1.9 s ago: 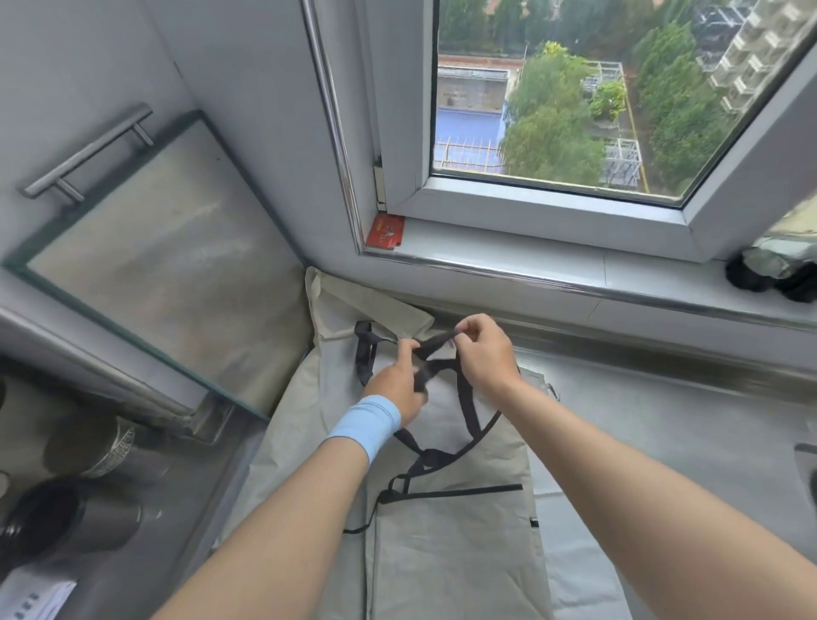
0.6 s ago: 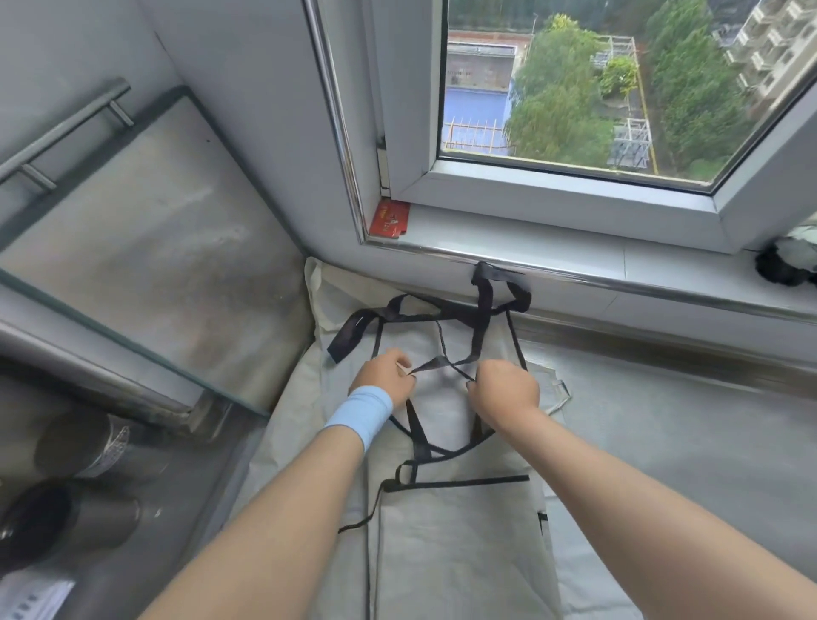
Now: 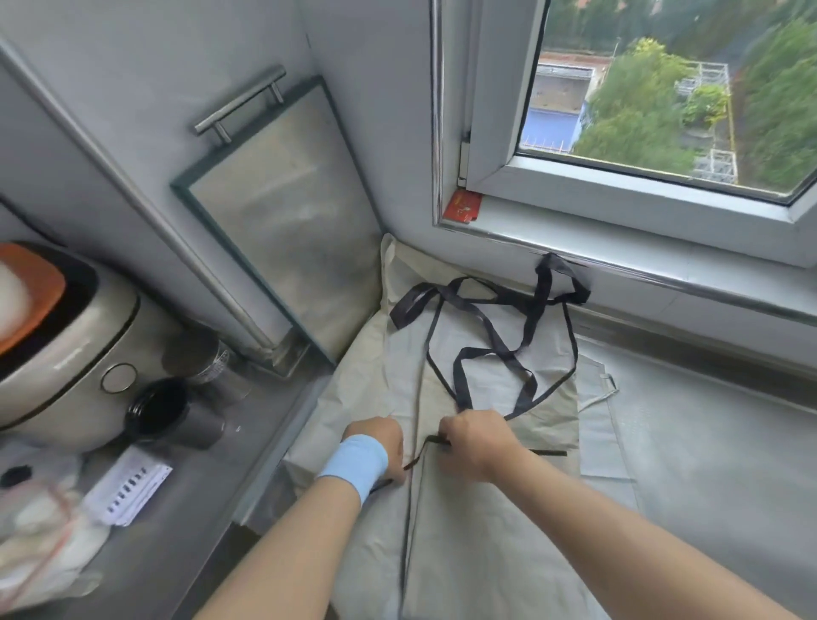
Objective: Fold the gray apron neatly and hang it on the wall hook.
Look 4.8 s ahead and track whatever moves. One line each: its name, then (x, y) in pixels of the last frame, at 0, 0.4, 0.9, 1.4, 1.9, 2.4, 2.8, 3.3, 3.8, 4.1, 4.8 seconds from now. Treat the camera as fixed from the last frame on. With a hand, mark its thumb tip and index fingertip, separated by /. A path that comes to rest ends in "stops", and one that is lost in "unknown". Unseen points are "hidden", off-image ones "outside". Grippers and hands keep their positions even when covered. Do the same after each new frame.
gray-beige apron with black straps and bear print: (485, 467) (496, 470) (499, 465) (499, 464) (500, 445) (504, 440) (504, 435) (507, 444) (508, 462) (504, 481) (505, 474)
left hand: (403, 475)/(393, 466) (440, 428)/(431, 424) (397, 415)/(412, 420) (467, 477)/(481, 435) (563, 344)/(562, 347) (568, 331)/(561, 342) (565, 336)/(563, 326) (503, 402)/(515, 407) (492, 526)/(497, 511) outside/(488, 573) (479, 583)/(482, 558)
right hand: (445, 442)/(450, 439) (486, 456)/(491, 450) (468, 460)/(451, 426) (546, 465)/(537, 422) (586, 374)/(576, 357) (568, 375)/(571, 366) (578, 374)/(578, 389) (534, 448)/(538, 438) (528, 565)/(529, 543) outside/(536, 601) (549, 603)/(543, 588)

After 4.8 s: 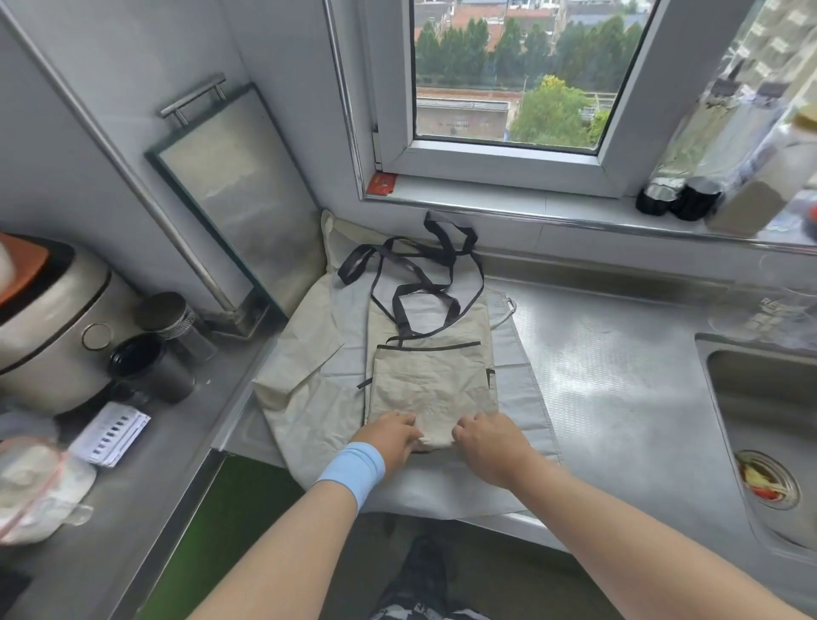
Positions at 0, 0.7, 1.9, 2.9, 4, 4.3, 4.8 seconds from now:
gray-beige apron with black straps and bear print: (430, 364) (446, 383) (442, 376) (445, 389) (441, 352) (447, 351) (443, 358)
left hand: (418, 441)/(421, 432) (403, 350)/(390, 350) (383, 359)/(375, 372) (415, 429)/(412, 387) (406, 338)/(394, 338) (434, 354)/(438, 332) (423, 359)/(426, 339)
right hand: (470, 442)/(466, 437) (484, 342)/(492, 343) (431, 378)/(433, 350) (472, 430)/(474, 391) (464, 329)/(478, 331) (461, 326)/(474, 324) (459, 347)/(458, 324)

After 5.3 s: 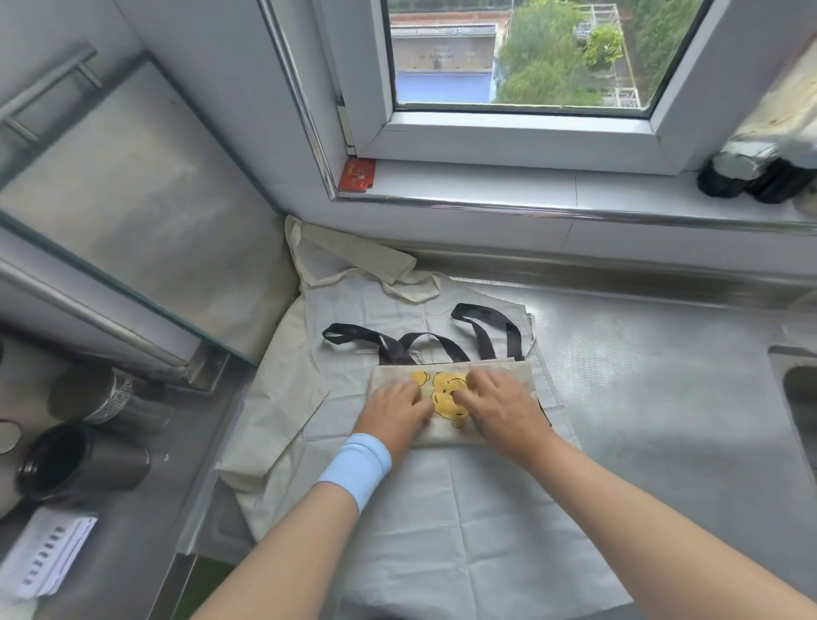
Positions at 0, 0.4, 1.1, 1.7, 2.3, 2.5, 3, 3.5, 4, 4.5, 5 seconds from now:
gray-beige apron with black straps and bear print: (452, 401) (452, 395) (451, 392) (441, 377) (445, 369) (449, 369) (444, 368) (439, 361) (440, 332) (431, 402) (335, 398)
left hand: (410, 415)/(423, 413) (415, 439)/(409, 414) (411, 424)/(422, 416) (403, 381)/(395, 383) (446, 382)/(460, 369) (459, 387)/(461, 361) (440, 396)/(432, 357) (420, 368)/(418, 369) (442, 358)/(457, 342) (470, 423)/(452, 361) (366, 376)/(374, 354)
right hand: (476, 413)/(464, 401) (474, 415)/(492, 422) (478, 414)/(473, 409) (475, 368)/(489, 368) (478, 361)/(501, 349) (461, 359)/(462, 337) (473, 373)/(478, 362) (455, 365)/(468, 350) (471, 349)/(451, 276) (480, 324)/(449, 300) (385, 391)/(336, 369)

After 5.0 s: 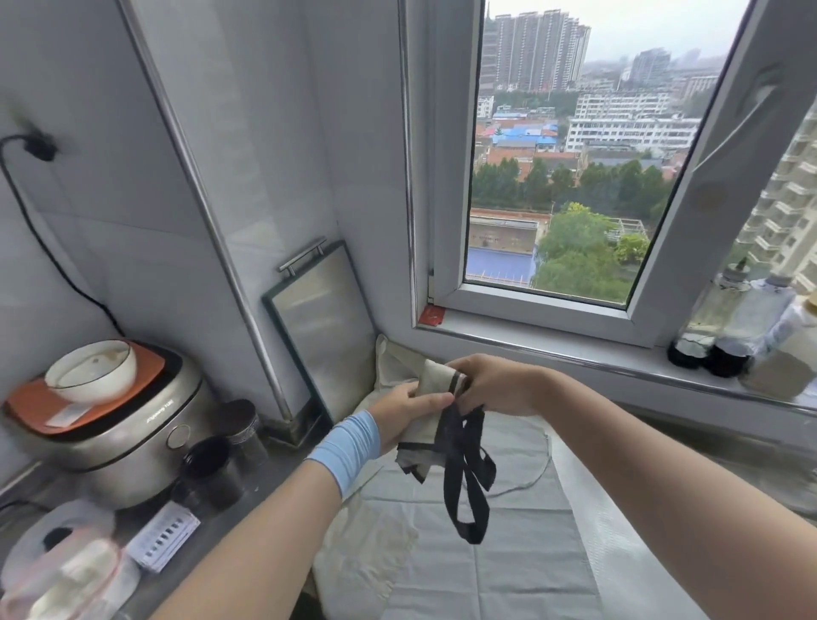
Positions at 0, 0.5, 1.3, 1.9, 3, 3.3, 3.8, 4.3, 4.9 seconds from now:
gray-beige apron with black straps and bear print: (431, 415) (387, 383) (389, 335) (411, 324) (435, 365) (422, 362) (417, 374) (449, 460) (454, 487)
left hand: (453, 400)/(452, 401) (403, 357)/(403, 374) (390, 353)/(398, 335) (414, 309)/(427, 331) (442, 348)/(454, 365) (417, 340)/(435, 353) (420, 357)/(428, 368) (442, 442)/(455, 456) (424, 480)/(431, 483)
right hand: (458, 416)/(434, 401) (448, 368)/(433, 368) (416, 335)/(415, 332) (495, 309)/(494, 315) (460, 363)/(456, 363) (460, 356)/(470, 368) (484, 366)/(483, 376) (440, 451)/(456, 445) (446, 477)/(467, 477)

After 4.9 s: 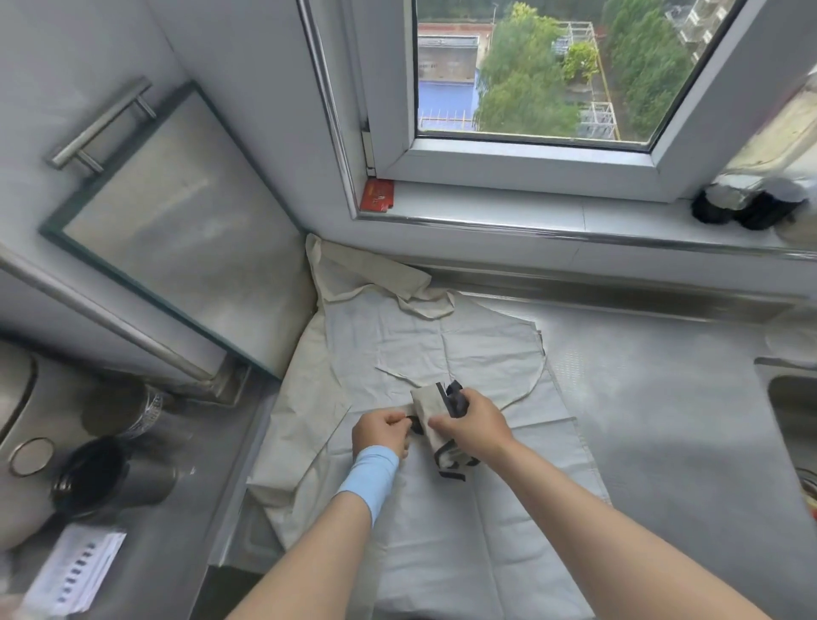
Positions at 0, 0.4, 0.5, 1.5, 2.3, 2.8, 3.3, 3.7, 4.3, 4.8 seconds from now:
gray-beige apron with black straps and bear print: (442, 427) (442, 426) (440, 427) (418, 431) (414, 441) (414, 442) (420, 450) (390, 357) (242, 32) outside
left hand: (404, 421)/(413, 424) (411, 427)/(414, 435) (406, 424)/(412, 442) (397, 432)/(404, 411) (398, 438)/(397, 436) (406, 406)/(405, 418) (406, 446)/(413, 425) (382, 351)/(369, 351) outside outside
right hand: (431, 419)/(457, 414) (433, 419)/(451, 412) (431, 419)/(451, 413) (409, 421)/(418, 429) (385, 421)/(400, 439) (407, 429)/(417, 441) (423, 419)/(437, 437) (389, 329)/(397, 338) outside outside

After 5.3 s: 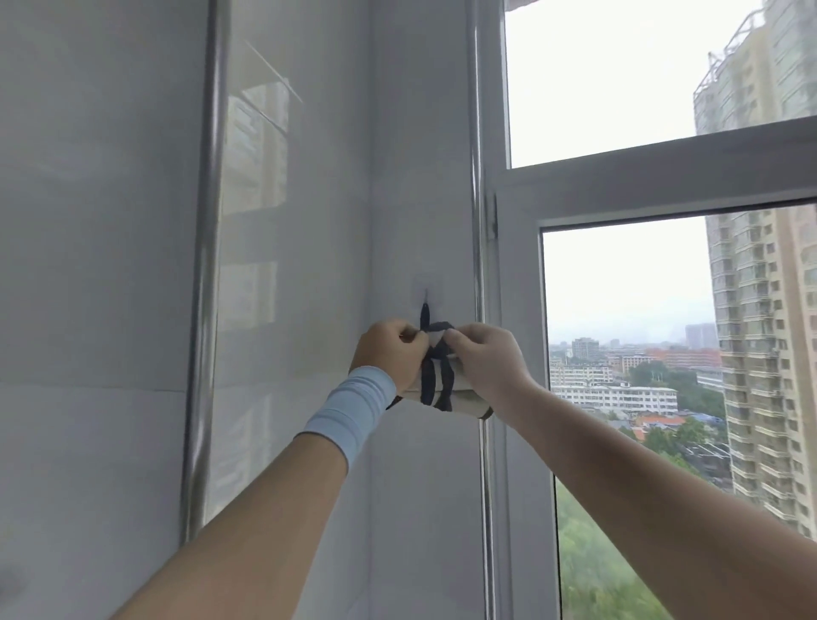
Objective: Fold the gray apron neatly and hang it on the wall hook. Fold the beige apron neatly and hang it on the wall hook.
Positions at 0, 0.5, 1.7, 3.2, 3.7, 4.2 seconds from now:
gray-beige apron with black straps and bear print: (442, 381) (429, 340) (433, 389) (434, 427) hidden hidden
left hand: (422, 332)/(421, 346) (404, 300)/(400, 310) (413, 381)/(416, 381) outside outside unknown
right hand: (450, 332)/(441, 345) (443, 289)/(442, 312) (444, 378)/(444, 376) outside outside unknown

